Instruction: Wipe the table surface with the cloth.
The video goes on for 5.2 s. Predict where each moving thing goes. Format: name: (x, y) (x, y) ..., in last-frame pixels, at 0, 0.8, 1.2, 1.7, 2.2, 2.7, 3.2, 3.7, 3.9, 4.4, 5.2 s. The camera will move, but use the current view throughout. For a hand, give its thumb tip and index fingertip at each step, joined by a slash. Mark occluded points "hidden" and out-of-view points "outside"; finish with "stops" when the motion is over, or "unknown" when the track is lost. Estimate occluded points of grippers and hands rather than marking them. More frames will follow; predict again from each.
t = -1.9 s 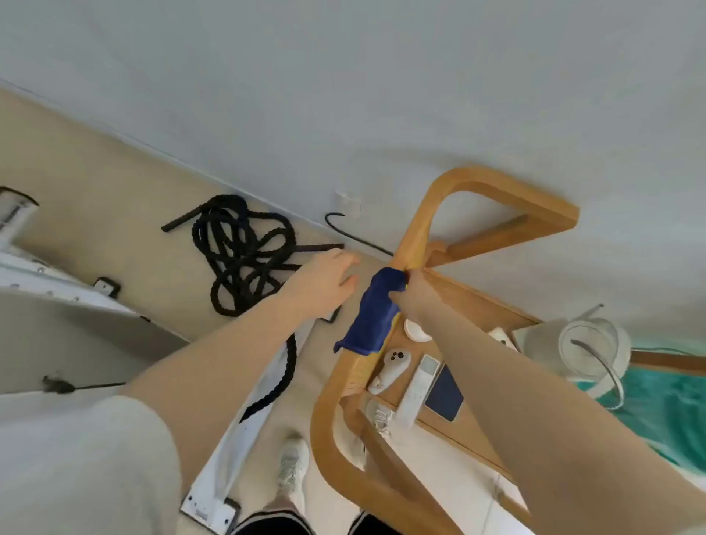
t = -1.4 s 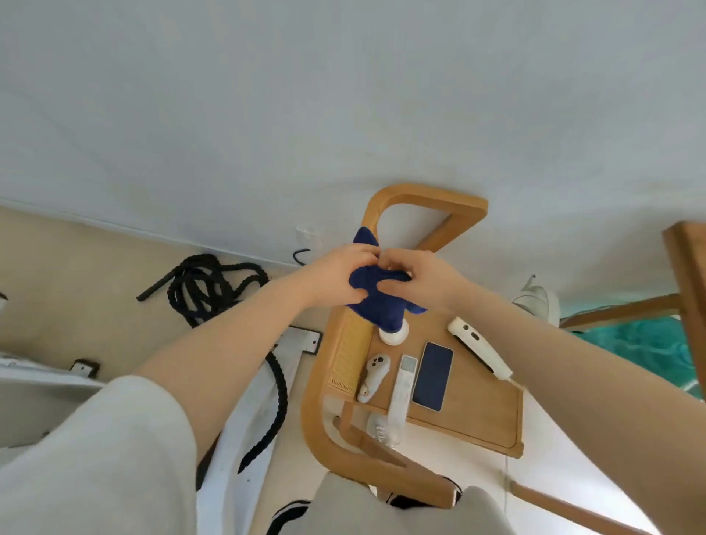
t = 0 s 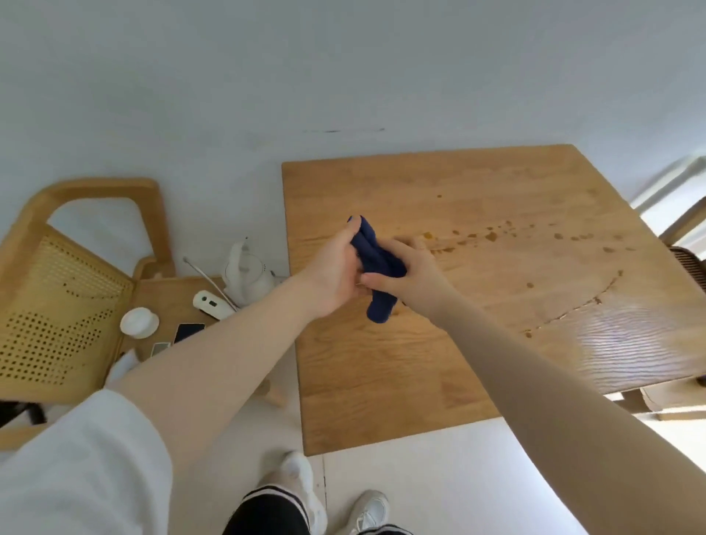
dark blue cloth: (376, 268) (312, 211) (316, 195) (330, 195) (337, 193) (350, 182) (375, 182) (384, 174) (387, 188) (397, 188) (404, 178)
left hand: (357, 219)/(388, 244) (303, 227)/(305, 227) (317, 230)/(283, 198) (322, 236)/(290, 195) (322, 237)/(295, 188) (321, 240)/(296, 188) (371, 231)/(328, 191) (376, 238)/(339, 195) stops
right hand: (357, 273)/(363, 243) (317, 206)/(312, 188) (289, 202)/(279, 182) (309, 206)/(296, 191) (312, 200)/(306, 179) (326, 186)/(320, 169) (352, 188)/(345, 169) (357, 183)/(353, 159) (369, 199)/(354, 179) (378, 196)/(365, 184) (390, 180)/(375, 172)

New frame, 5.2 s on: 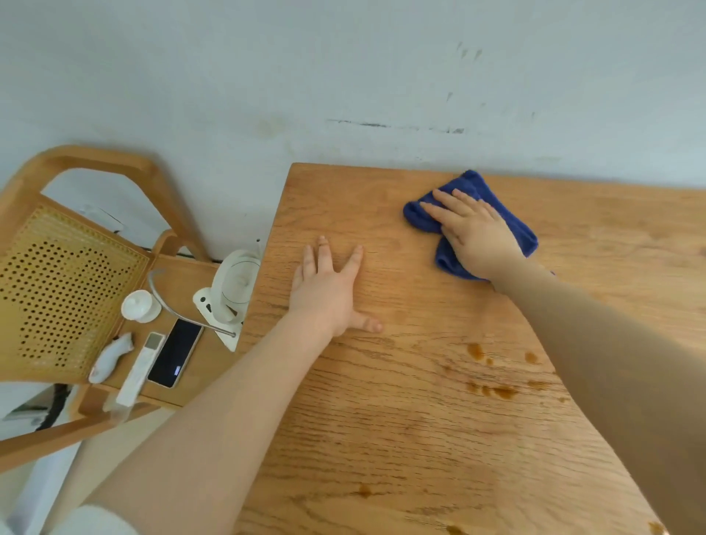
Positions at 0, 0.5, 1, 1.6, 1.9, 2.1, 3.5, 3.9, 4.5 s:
dark blue cloth: (471, 225) (503, 242) (528, 252) (515, 223) (531, 244) (528, 238) (596, 216) (609, 213) (613, 211)
left hand: (388, 325)/(358, 237) (474, 298)/(429, 229) (510, 315)/(436, 240) (507, 318)/(437, 244) (507, 319)/(437, 244) (508, 315)/(436, 241) (589, 304)/(510, 248) (598, 329)/(510, 246) (598, 327)/(511, 247)
right hand: (445, 224)/(425, 203) (470, 250)/(450, 221) (502, 266)/(470, 242) (482, 228)/(462, 205) (495, 252)/(476, 225) (496, 247)/(474, 224) (560, 218)/(543, 191) (577, 214)/(555, 190) (581, 211)/(560, 184)

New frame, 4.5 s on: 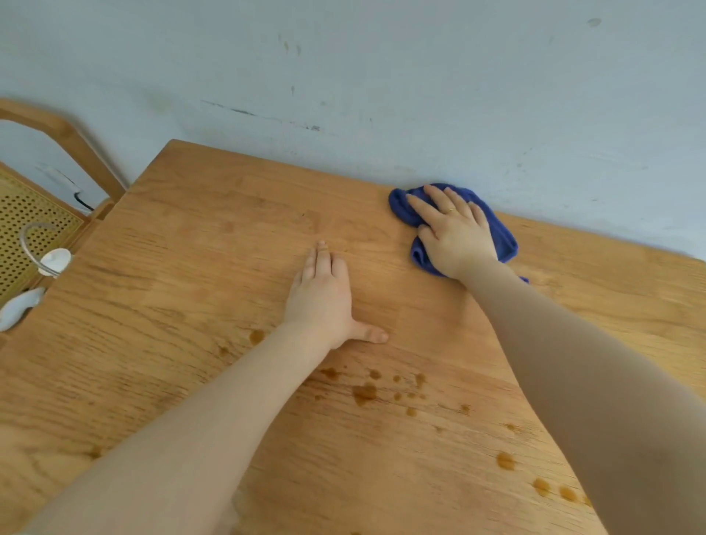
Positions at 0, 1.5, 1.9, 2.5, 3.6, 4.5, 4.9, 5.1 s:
dark blue cloth: (453, 227) (479, 249) (461, 292) (492, 290) (533, 285) (581, 307) (591, 269) (586, 344)
left hand: (390, 335)/(336, 245) (391, 335)/(341, 239) (392, 333)/(342, 238) (420, 318)/(395, 244) (449, 334)/(409, 245) (517, 352)/(478, 272) (516, 365)/(475, 274) (519, 365)/(477, 275)
right hand: (422, 223)/(410, 194) (442, 237)/(442, 216) (423, 292)/(413, 266) (460, 291)/(438, 259) (499, 291)/(475, 263) (531, 304)/(519, 267) (546, 262)/(538, 232) (544, 349)/(516, 308)

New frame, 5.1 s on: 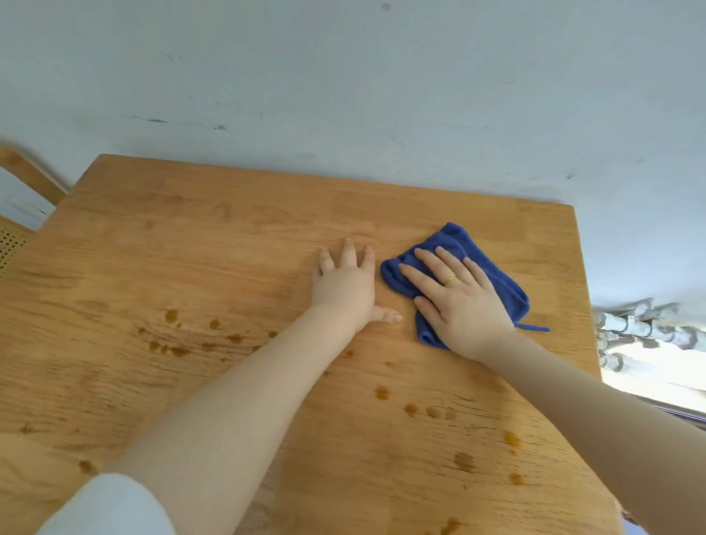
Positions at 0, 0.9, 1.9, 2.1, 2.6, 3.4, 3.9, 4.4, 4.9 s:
dark blue cloth: (456, 286) (486, 225) (529, 246) (543, 242) (550, 229) (555, 402) (560, 424) (548, 413) (515, 367)
left hand: (404, 313)/(368, 240) (405, 313)/(370, 236) (418, 304)/(368, 240) (430, 302)/(392, 251) (483, 378)/(467, 273) (484, 374)/(465, 284) (433, 482)/(414, 347) (435, 485)/(404, 336) (433, 480)/(403, 334)
right hand: (417, 294)/(403, 265) (451, 216)/(451, 192) (489, 241)/(482, 216) (503, 241)/(496, 214) (531, 231)/(516, 209) (538, 436)/(510, 387) (517, 445)/(495, 377) (502, 417)/(497, 365) (472, 368)/(472, 322)

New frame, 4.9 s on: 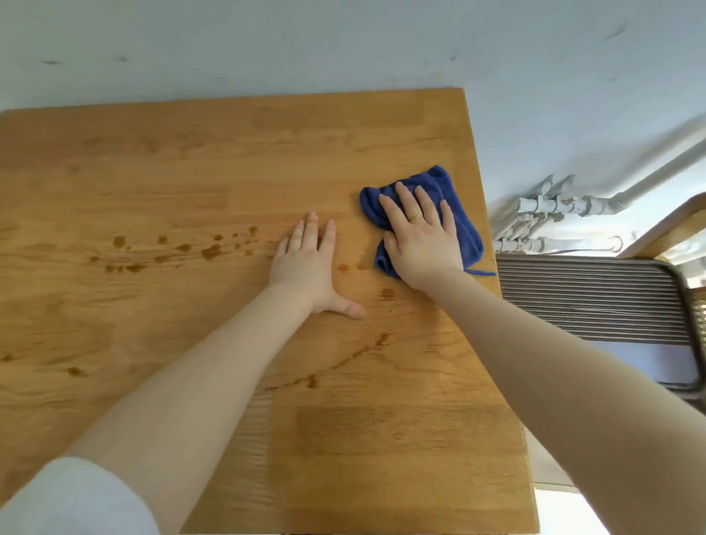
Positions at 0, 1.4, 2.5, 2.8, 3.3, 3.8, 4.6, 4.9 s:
dark blue cloth: (422, 221) (341, 218) (279, 225) (250, 277) (234, 247) (211, 220) (172, 256) (164, 198)
left hand: (368, 314)/(330, 213) (287, 335)/(230, 245) (225, 304)/(193, 249) (184, 319)/(141, 255) (136, 335)/(98, 245) (133, 323)/(68, 243) stops
right hand: (389, 229)/(386, 194) (310, 228)/(298, 201) (245, 241)/(229, 216) (212, 298)/(203, 269) (199, 261)/(190, 230) (177, 237)/(174, 204) (135, 274)/(129, 242) (128, 212)/(121, 186)

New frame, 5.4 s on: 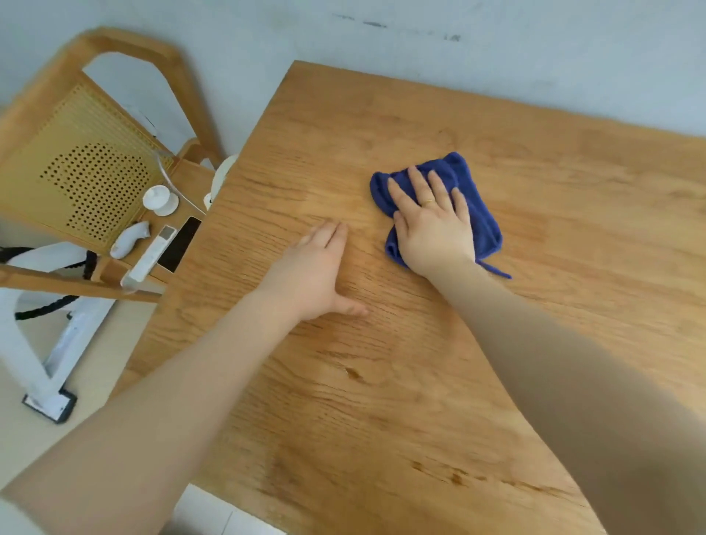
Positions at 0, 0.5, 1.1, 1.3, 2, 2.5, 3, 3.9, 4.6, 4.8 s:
dark blue cloth: (437, 210) (414, 218) (372, 195) (318, 252) (301, 181) (248, 212) (237, 269) (292, 273) (301, 301) (340, 243)
left hand: (371, 308)/(347, 213) (297, 275)/(292, 197) (272, 288)/(255, 191) (271, 286)/(252, 192) (261, 265)/(225, 178) (145, 238)/(151, 205) (175, 295)/(173, 217) (202, 336)/(223, 238) (204, 333)/(217, 236) (255, 316)/(257, 261)
right hand: (400, 212)/(394, 181) (371, 214)/(378, 183) (335, 189)/(344, 156) (280, 264)/(283, 226) (266, 185)/(263, 153) (211, 217)/(212, 189) (201, 275)/(210, 242) (257, 264)/(276, 227) (257, 311)/(268, 270) (300, 247)/(299, 211)

